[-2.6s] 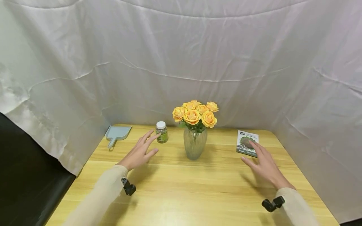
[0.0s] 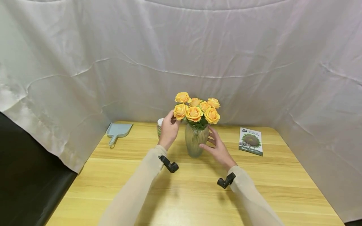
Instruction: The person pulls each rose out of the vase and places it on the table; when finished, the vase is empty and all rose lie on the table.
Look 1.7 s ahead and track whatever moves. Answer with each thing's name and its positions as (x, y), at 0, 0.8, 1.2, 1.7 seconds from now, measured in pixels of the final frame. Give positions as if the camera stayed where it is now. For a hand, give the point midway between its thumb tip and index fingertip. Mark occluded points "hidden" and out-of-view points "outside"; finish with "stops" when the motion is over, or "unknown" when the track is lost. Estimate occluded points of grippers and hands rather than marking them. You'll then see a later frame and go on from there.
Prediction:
yellow rose: (180, 112) (181, 110) (182, 110) (171, 98)
yellow rose: (183, 98) (189, 101) (189, 101) hidden
left hand: (182, 113) (187, 121) (189, 119) (181, 108)

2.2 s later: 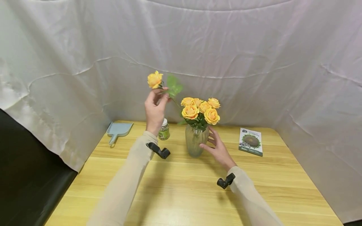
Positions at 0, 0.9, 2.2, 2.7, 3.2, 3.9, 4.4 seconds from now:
yellow rose: (155, 80) (120, 101) (121, 145) stops
left hand: (169, 92) (125, 113) (123, 154) (120, 151) (130, 133) (174, 124) (192, 125)

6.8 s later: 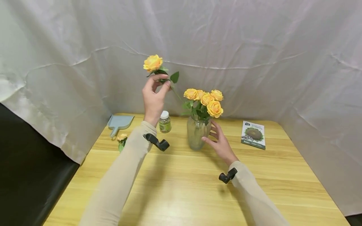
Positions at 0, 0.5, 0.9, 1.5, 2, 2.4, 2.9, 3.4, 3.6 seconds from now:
yellow rose: (153, 63) (138, 86) (147, 125) (147, 138) (147, 137) (147, 137) (147, 137) (147, 137) hidden
yellow rose: (191, 94) (191, 94) (191, 94) (191, 94) (191, 94) (191, 94) (191, 94) (190, 87) (183, 81)
left hand: (170, 80) (147, 101) (151, 136) (150, 148) (150, 131) (177, 114) (194, 109) (194, 104) (191, 97)

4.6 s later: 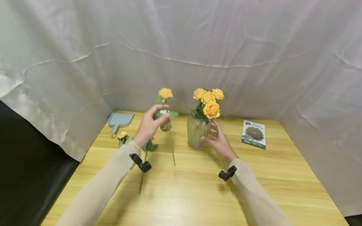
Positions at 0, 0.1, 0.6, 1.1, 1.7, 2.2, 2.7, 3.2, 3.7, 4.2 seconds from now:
yellow rose: (166, 94) (170, 104) (176, 132) (175, 136) (173, 136) hidden hidden hidden hidden hidden
yellow rose: (212, 110) (212, 110) (212, 110) (212, 110) (212, 110) (212, 110) (212, 110) (212, 110) (214, 107) (252, 79)
left hand: (170, 110) (174, 120) (179, 144) (177, 147) (176, 134) (191, 121) (196, 122) stops
right hand: (208, 127) (208, 127) (208, 127) (208, 127) (208, 127) (208, 127) (213, 124) (209, 122) (209, 117) (235, 92)

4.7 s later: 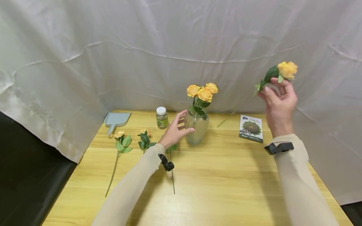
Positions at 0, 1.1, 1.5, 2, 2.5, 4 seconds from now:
yellow rose: (287, 70) (224, 132) (219, 137) stops
yellow rose: (205, 95) (205, 95) (205, 95) (205, 95) (205, 95) (218, 76)
right hand: (268, 84) (226, 143) (220, 148) (224, 142) (218, 116) (211, 90)

